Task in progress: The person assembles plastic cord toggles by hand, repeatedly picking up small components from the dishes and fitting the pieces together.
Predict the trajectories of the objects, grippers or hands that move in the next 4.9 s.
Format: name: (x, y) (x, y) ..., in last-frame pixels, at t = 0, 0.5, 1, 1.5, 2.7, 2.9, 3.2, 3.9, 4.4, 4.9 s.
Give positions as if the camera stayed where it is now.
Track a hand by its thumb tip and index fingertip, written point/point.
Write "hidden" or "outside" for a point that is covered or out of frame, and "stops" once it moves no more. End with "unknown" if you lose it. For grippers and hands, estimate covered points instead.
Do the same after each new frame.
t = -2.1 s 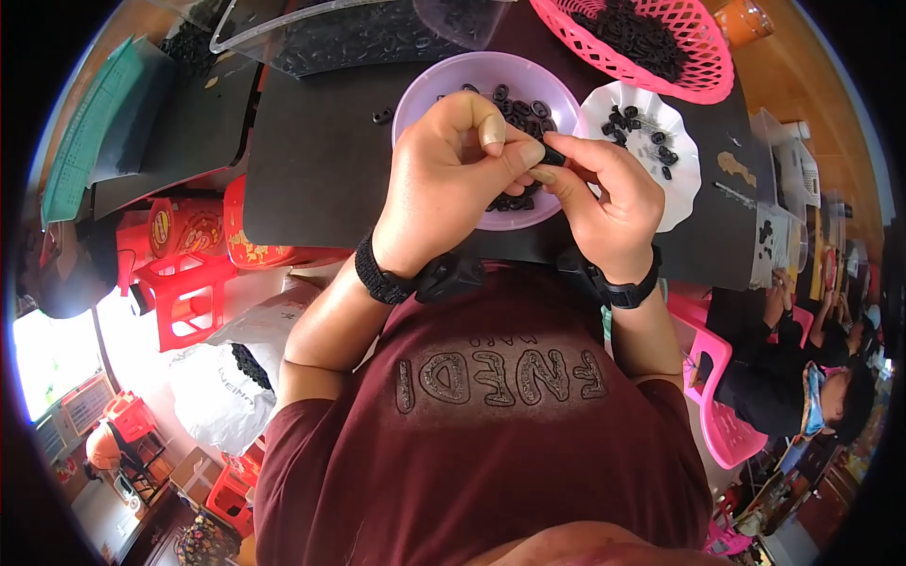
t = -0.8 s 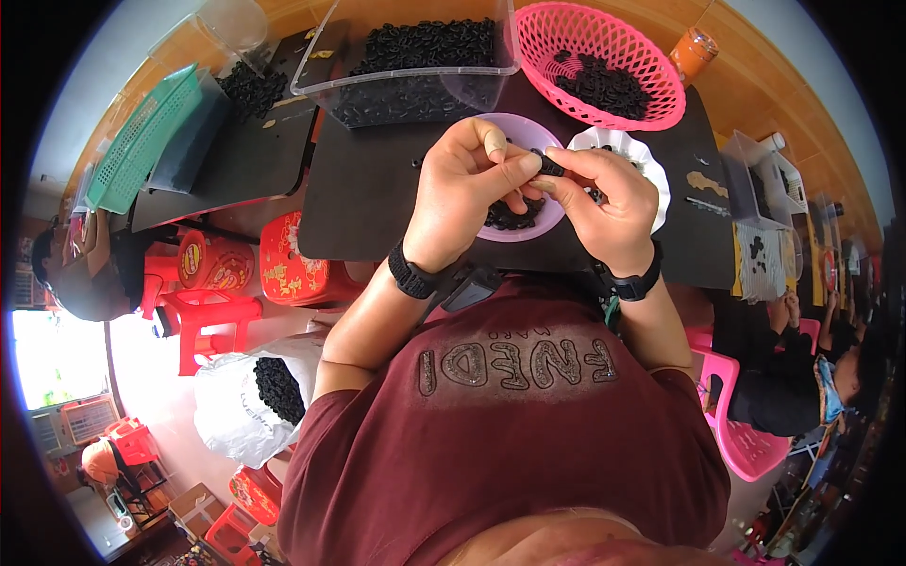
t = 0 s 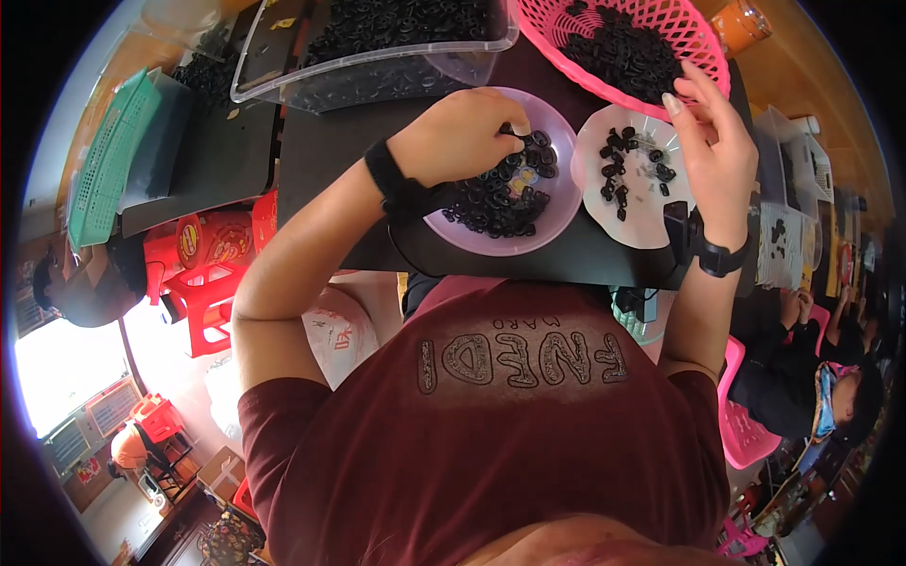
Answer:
small black toggle plunger: hidden hidden hidden (523, 167) (541, 130) (541, 133) (547, 136) (539, 132) (562, 138) (600, 138)
left hand: (519, 141)/(523, 124) (513, 158)/(511, 153) (526, 155)/(526, 144) (519, 164)/(529, 154) (525, 129)/(535, 121) (523, 131)/(533, 129) (530, 136)/(532, 125) (522, 132)/(527, 125) (531, 136)/(531, 124) (531, 158)/(531, 150)
right hand: (673, 101)/(684, 66) (676, 168)/(675, 154) (657, 190)/(654, 189) (671, 184)/(665, 180) (553, 154)/(558, 140) (551, 155)/(556, 141) (555, 156)/(562, 141) (556, 154)/(557, 137) (570, 139)/(561, 132) (614, 142)/(605, 122)

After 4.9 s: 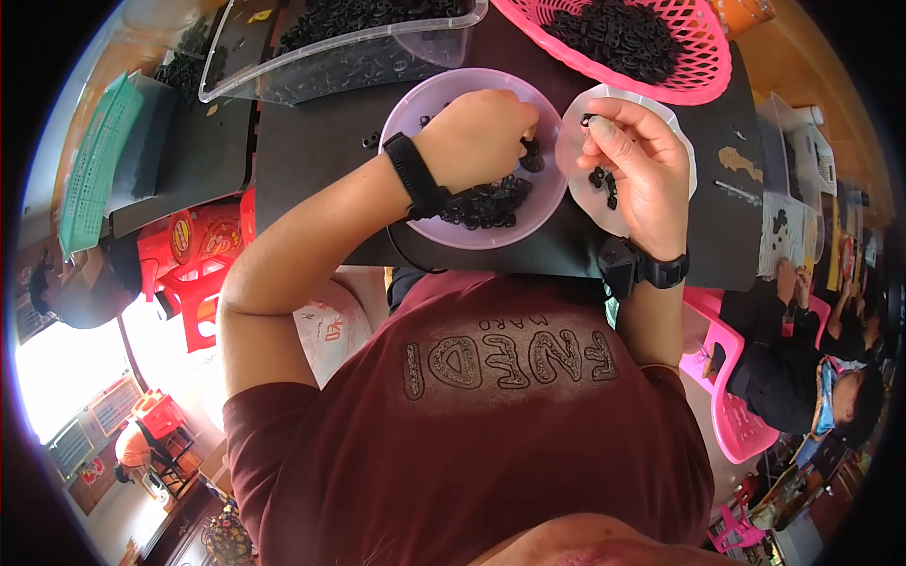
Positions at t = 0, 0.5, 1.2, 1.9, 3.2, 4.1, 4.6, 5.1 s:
small black toggle plunger: (586, 120) (560, 120) (547, 124) (532, 116) (509, 135) (505, 156) (524, 153) hidden
black oval toggle housing: hidden hidden hidden (524, 146) (512, 152) (510, 161) (524, 157) hidden
left hand: (515, 144)/(516, 134) (537, 140)/(552, 134) (513, 129)/(538, 124) (510, 156)/(503, 132) (496, 157)/(489, 145) (497, 163)/(475, 149) (498, 150)/(490, 141) (492, 124)/(495, 115)
right hand: (602, 124)/(592, 104) (577, 125)/(566, 104) (563, 130)/(548, 107) (543, 118)/(542, 104) (519, 138)/(516, 131) (510, 174)/(501, 138) (525, 169)/(524, 135) (666, 51)/(688, 13)

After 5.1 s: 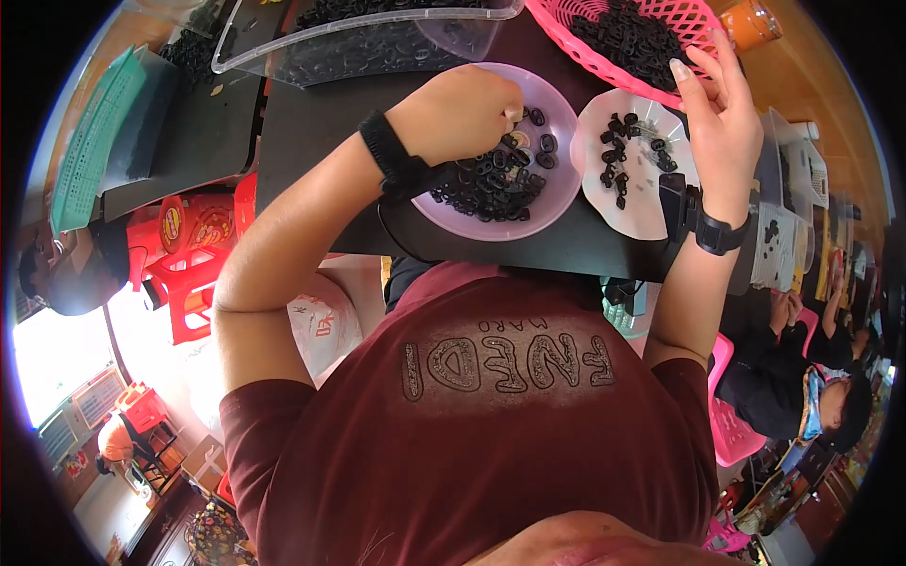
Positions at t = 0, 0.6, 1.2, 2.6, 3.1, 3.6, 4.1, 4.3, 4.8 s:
left hand: (506, 120)/(509, 112) (499, 143)/(506, 139) (501, 134)/(504, 125) (500, 151)/(509, 138) (517, 150)/(520, 126) (518, 157)/(513, 145) (508, 155)/(506, 157) (507, 151)/(503, 156) (517, 135)/(491, 142)
right hand: (681, 62)/(704, 28) (670, 170)/(669, 159) (657, 162)/(655, 160) (654, 150)/(654, 144) (565, 147)/(550, 136) (549, 139)/(533, 134) (537, 147)/(528, 140) (537, 147)/(528, 141) (540, 146)/(532, 121)

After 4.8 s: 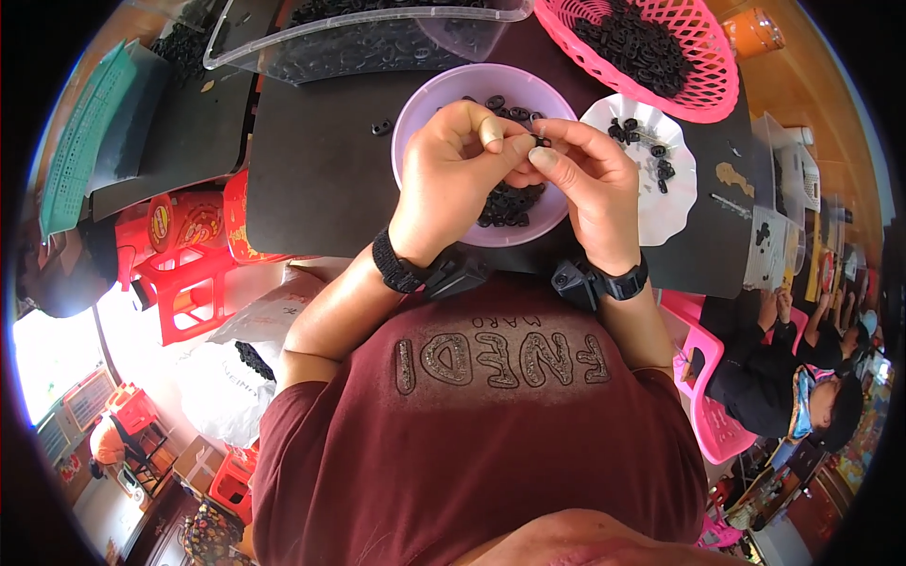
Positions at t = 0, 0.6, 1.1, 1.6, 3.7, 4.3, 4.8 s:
small black toggle plunger: (542, 143) (588, 126) (565, 136) (619, 130) (545, 136) (534, 150) (535, 145)
left hand: (521, 140)/(496, 145) (509, 122)/(507, 108) (547, 136)/(549, 137) (542, 143)/(540, 136) (522, 166)/(518, 142) (523, 167)/(514, 152) (520, 153)/(507, 142)
right hand: (545, 152)/(537, 126) (584, 133)/(575, 108) (563, 147)/(552, 119) (620, 141)/(610, 116) (560, 137)/(549, 121) (553, 151)/(539, 139) (538, 176)/(531, 128)

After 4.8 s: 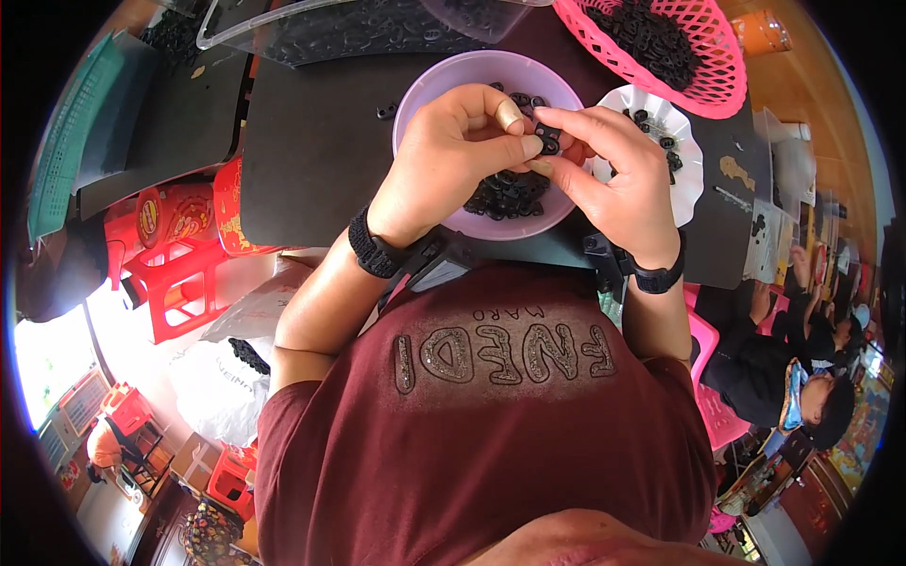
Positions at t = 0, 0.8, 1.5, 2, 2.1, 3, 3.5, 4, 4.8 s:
small black toggle plunger: (546, 133) (542, 144) (710, 57) hidden hidden hidden hidden hidden hidden
black oval toggle housing: (548, 146) (542, 148) (711, 61) hidden hidden hidden hidden hidden hidden
small black toggle plunger: hidden hidden hidden hidden hidden hidden hidden (520, 134) (545, 140)
left hand: (531, 142)/(518, 129) (523, 138)/(510, 132) (533, 231)/(490, 158) (514, 468)/(448, 395) (492, 504)/(426, 432) (492, 133)/(493, 118) (503, 135)/(509, 121) (514, 140)/(517, 123) (533, 140)/(546, 123)
right hand: (548, 165)/(544, 116) (544, 159)/(541, 128) (692, 73)/(708, 46) (648, 70)/(652, 49) (579, 98)/(576, 90) (514, 155)/(512, 144) (658, 142)/(657, 139) (653, 146)/(654, 144) (561, 155)/(554, 150)

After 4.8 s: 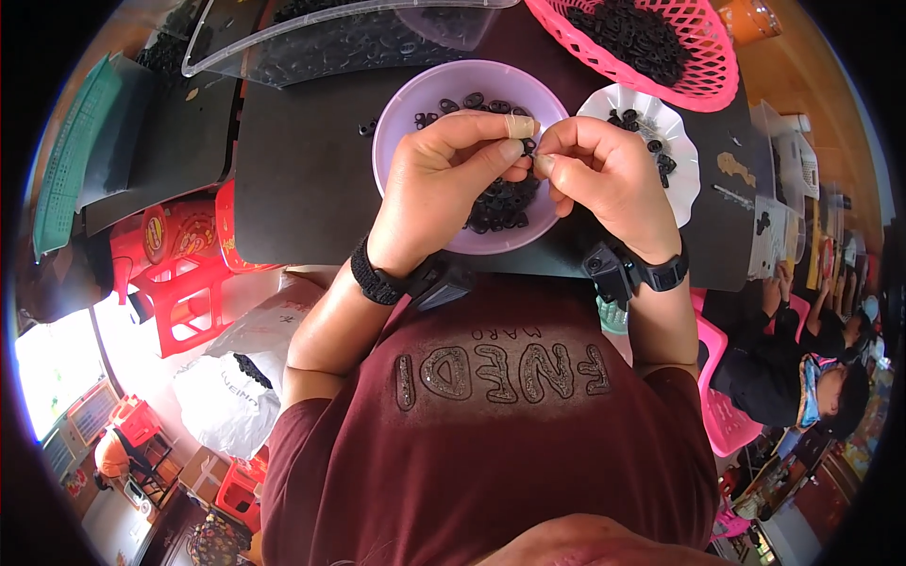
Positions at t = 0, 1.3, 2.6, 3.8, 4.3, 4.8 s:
small black toggle plunger: (528, 146) (543, 134) (548, 143) (526, 148) (526, 168) (659, 57)
black oval toggle housing: hidden hidden (537, 166) (526, 162) (528, 174) (660, 60)
left hand: (516, 146)/(528, 128) (520, 117)/(529, 91) (527, 170)/(519, 136) (513, 163)/(500, 139) (512, 169)/(495, 149) (467, 118)/(468, 101)
right hand: (546, 161)/(539, 156) (551, 144)/(544, 113) (560, 150)/(554, 136) (525, 181)/(522, 132) (526, 184)/(523, 150) (647, 70)/(661, 36)

